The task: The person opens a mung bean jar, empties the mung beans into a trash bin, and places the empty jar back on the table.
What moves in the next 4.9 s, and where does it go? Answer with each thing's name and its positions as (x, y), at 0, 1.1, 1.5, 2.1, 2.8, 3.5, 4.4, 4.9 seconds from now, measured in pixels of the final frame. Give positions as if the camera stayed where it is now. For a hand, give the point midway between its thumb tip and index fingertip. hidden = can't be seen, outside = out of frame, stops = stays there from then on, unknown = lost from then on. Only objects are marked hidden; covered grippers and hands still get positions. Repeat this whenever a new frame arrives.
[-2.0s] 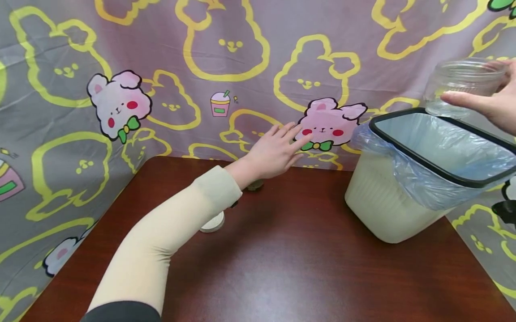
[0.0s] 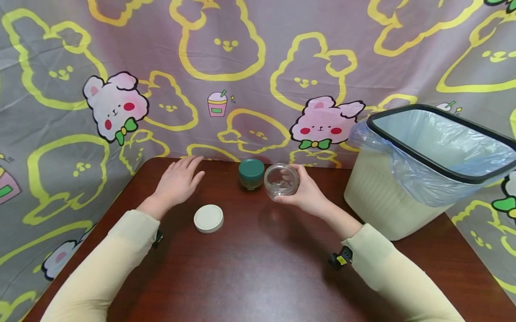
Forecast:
clear empty jar: (281, 182) (241, 207) (237, 208) stops
left hand: (201, 166) (169, 166) (161, 166) (163, 162) (208, 153) (247, 151) (263, 168) (261, 170)
right hand: (280, 183) (243, 209) (238, 209) (244, 206) (285, 193) (310, 189) (319, 199) (321, 202)

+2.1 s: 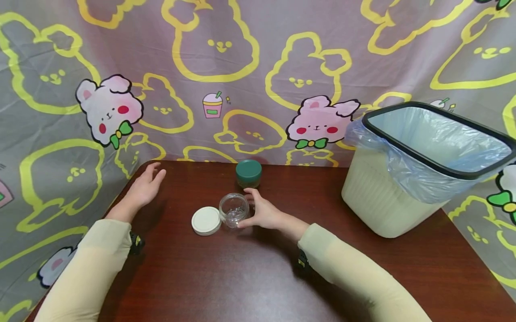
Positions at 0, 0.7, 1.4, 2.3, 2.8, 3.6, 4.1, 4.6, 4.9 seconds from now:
green-lidded jar of mung beans: (248, 174) (248, 174) (248, 174) (252, 175) (252, 175) (265, 171) (273, 177) (282, 183) (288, 189)
left hand: (159, 165) (204, 155) (243, 152) (259, 168) (258, 171) (267, 165) (274, 171) (282, 178) (287, 182)
right hand: (241, 207) (282, 193) (307, 189) (316, 198) (318, 201) (305, 191) (292, 187) (288, 189) (288, 192)

